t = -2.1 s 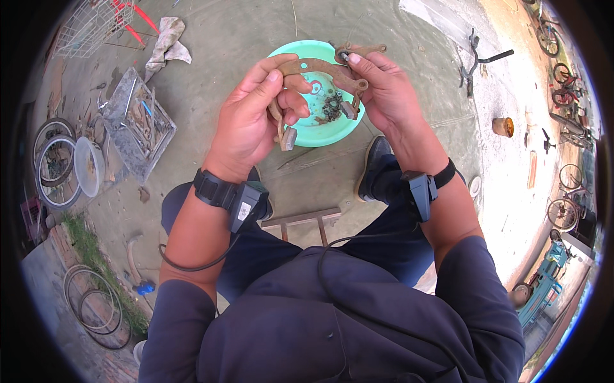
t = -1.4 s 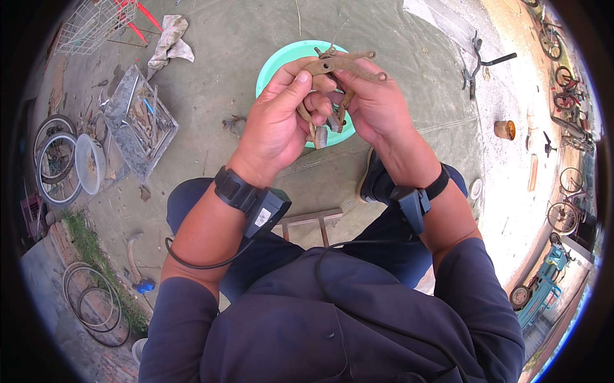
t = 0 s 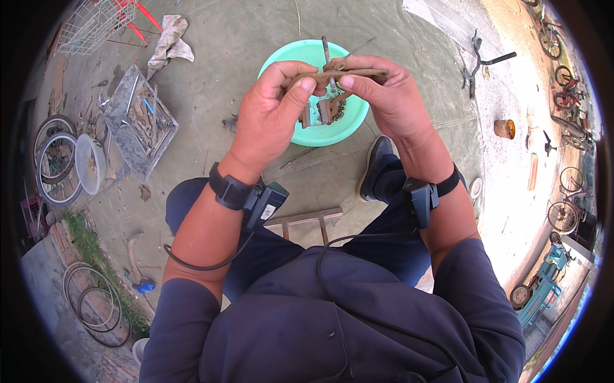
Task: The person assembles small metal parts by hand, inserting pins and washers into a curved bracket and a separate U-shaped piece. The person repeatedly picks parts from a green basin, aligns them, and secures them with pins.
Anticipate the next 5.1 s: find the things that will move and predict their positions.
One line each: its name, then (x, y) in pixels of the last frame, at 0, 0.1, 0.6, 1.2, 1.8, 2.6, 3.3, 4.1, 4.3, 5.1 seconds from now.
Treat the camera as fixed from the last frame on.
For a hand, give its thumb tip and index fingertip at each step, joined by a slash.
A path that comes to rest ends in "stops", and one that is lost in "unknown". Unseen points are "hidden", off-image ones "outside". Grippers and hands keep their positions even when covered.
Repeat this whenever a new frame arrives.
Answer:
rusty curved brake arm: (324, 76) (325, 76) (325, 87) (326, 87) (332, 68) (328, 69) (327, 94) (328, 117) (328, 117) (333, 105)
rusty brake arm with pivot bolt and spring: (336, 65) (337, 65) (332, 78) (333, 78) (360, 89) (356, 92) (351, 110) (338, 99) (338, 100) (331, 98)
left hand: (309, 83)/(314, 73) (310, 83)/(314, 73) (321, 100)/(316, 79) (315, 98)/(312, 75) (314, 92)/(307, 76) (312, 92)/(313, 78) (324, 106)/(335, 104) (335, 122)/(336, 118) (328, 113)/(333, 112) (319, 103)/(330, 113)
right hand: (345, 81)/(336, 66) (344, 81)/(336, 66) (338, 92)/(332, 77) (344, 90)/(336, 78) (358, 71)/(354, 58) (353, 73)/(346, 61) (358, 89)/(344, 75) (351, 110)/(340, 96) (351, 108)/(343, 95) (345, 111)/(334, 95)

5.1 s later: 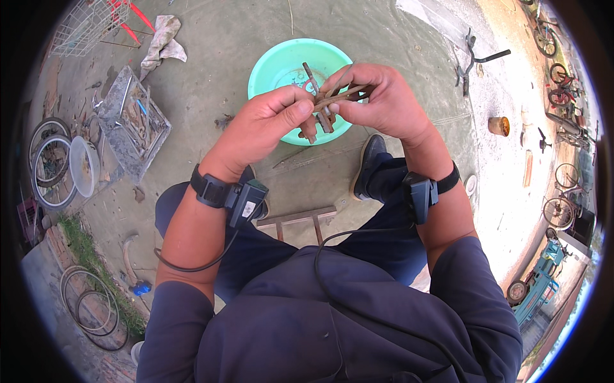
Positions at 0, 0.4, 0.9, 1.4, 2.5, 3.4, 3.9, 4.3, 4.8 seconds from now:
rusty curved brake arm: (323, 103) (323, 104) (316, 121) (312, 128) (307, 128) (299, 126) (298, 126) (304, 126) (309, 126)
rusty brake arm with pivot bolt and spring: (321, 96) (319, 97) (314, 113) (312, 118) (309, 116) (302, 113) (303, 113) (306, 113) (311, 116)
left hand: (309, 101)/(320, 112) (308, 100)/(320, 113) (295, 77)/(299, 100) (297, 81)/(299, 101) (289, 80)/(295, 95) (281, 76)/(286, 93) (285, 77)/(287, 94) (292, 84)/(299, 97) (303, 89)/(307, 104)
right hand: (335, 109)/(325, 93) (334, 111)/(324, 96) (332, 123)/(321, 110) (329, 128)/(315, 113) (322, 122)/(312, 67) (318, 121)/(307, 86) (319, 123)/(304, 104) (325, 126)/(309, 108) (329, 127)/(314, 108)

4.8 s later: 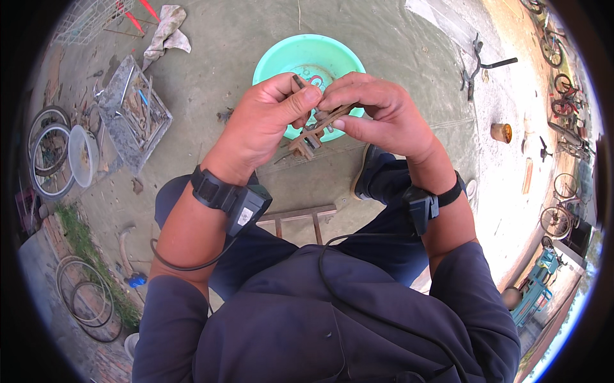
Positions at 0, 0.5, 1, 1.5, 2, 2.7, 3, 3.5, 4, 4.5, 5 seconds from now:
rusty curved brake arm: (319, 125) (347, 141) (354, 147) (350, 137) (350, 131) (358, 133) (381, 158) (398, 164) (388, 163) (385, 163) (373, 165)
rusty brake arm with pivot bolt and spring: (320, 115) (363, 119) (370, 122) (369, 118) (373, 110) (380, 106) (374, 129) (363, 133) (352, 181) (366, 125) (363, 129)
left hand: (314, 87)/(318, 103) (333, 132)/(337, 143) (335, 142)/(341, 150) (331, 133)/(337, 130) (326, 132)/(340, 124) (323, 158)/(342, 129) (335, 128)/(336, 90) (355, 149)/(362, 97) (355, 162)/(357, 125) (340, 166)/(350, 152) (336, 163)/(343, 153)
right hand: (339, 127)/(325, 108) (375, 129)/(366, 104) (382, 135)/(373, 107) (382, 132)/(371, 104) (383, 124)/(371, 98) (394, 116)/(380, 92) (399, 126)/(378, 103) (386, 119)/(359, 100) (391, 121)/(364, 103) (385, 128)/(360, 109) (386, 136)/(361, 119)

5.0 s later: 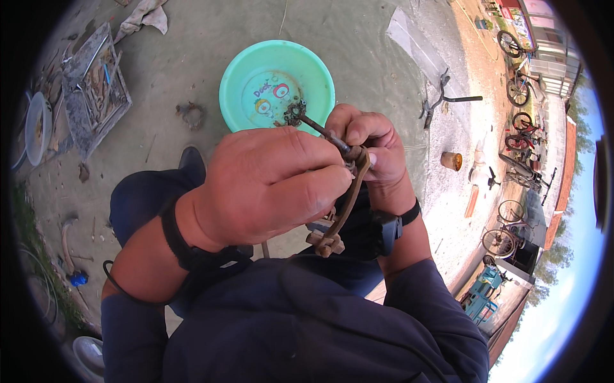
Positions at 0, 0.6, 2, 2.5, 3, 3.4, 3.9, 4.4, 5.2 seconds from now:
rusty curved brake arm: (355, 189) (354, 189) (336, 168) (331, 173) (326, 172) (326, 172) (329, 167) (328, 101) (335, 117)
rusty brake arm with pivot bolt and spring: (354, 154) (359, 156) (343, 152) (341, 159) (339, 159) (338, 158) (341, 150) (349, 128) (351, 151)
left hand: (323, 184)/(341, 178) (323, 190)/(340, 179) (333, 173)/(333, 148) (330, 175)/(329, 154) (327, 177)/(323, 157) (325, 177)/(320, 156) (325, 166)/(327, 150) (338, 168)/(343, 142) (312, 165)/(334, 155)
right hand: (370, 163)/(350, 143) (372, 167)/(356, 145) (354, 165)/(349, 144) (354, 172)/(347, 147) (354, 176)/(347, 143) (352, 174)/(349, 138) (351, 157)/(369, 143) (347, 150)/(365, 111) (360, 157)/(373, 117)

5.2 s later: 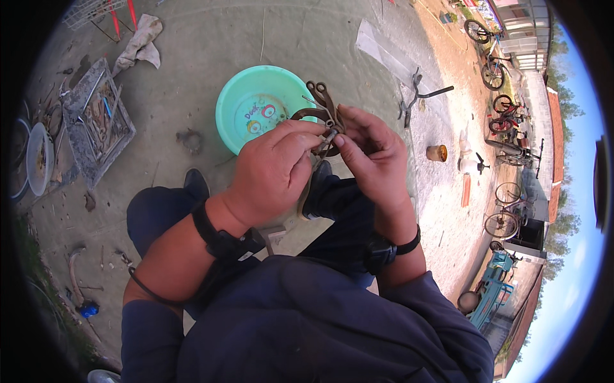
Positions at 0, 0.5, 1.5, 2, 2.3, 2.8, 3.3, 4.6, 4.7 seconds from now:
rusty curved brake arm: (313, 113) (332, 104) (362, 99) (361, 100) (363, 100) (379, 107) (385, 121) (393, 127) (393, 128)
rusty brake arm with pivot bolt and spring: (328, 136) (346, 129) (370, 125) (369, 125) (371, 126) (386, 135) (394, 142) (401, 140) (401, 140)
left hand: (301, 149)/(315, 138) (250, 103)/(250, 90) unknown
right hand: (337, 141)/(341, 109) (351, 121)/(353, 98) (380, 112)/(383, 95) (379, 111)/(383, 95) (381, 114)/(385, 96) (398, 123)/(400, 105) (407, 133)/(407, 117) (410, 131)/(415, 122) (410, 131)/(416, 123)

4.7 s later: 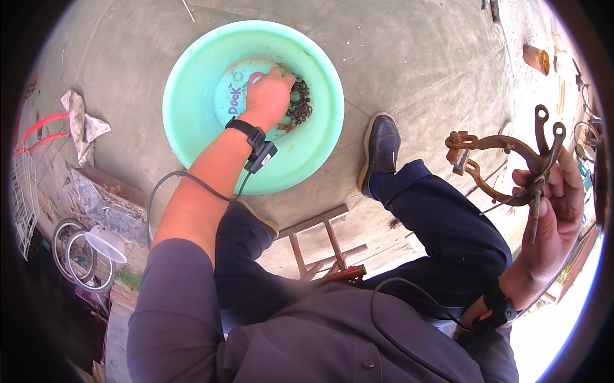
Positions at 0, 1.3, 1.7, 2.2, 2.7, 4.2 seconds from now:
rusty curved brake arm: (508, 144) (284, 306) (235, 315) (231, 300) (229, 293) (206, 311)
rusty brake arm with pivot bolt and spring: (513, 199) (334, 321) (279, 321) (272, 306) hidden (219, 307)
small metal washer: hidden (178, 251) (209, 326) (224, 297) (255, 294) hidden
left hand: (280, 91)/(286, 85) (182, 260)/(172, 245) (209, 331)/(203, 319) (214, 301)/(219, 290) (243, 301)/(263, 287) (208, 306)/(218, 295)
right hand: (539, 200)/(556, 141) (357, 330)/(353, 297) (285, 329)/(247, 315) (278, 309)/(233, 301) (263, 304)/(224, 296) (237, 333)/(183, 309)

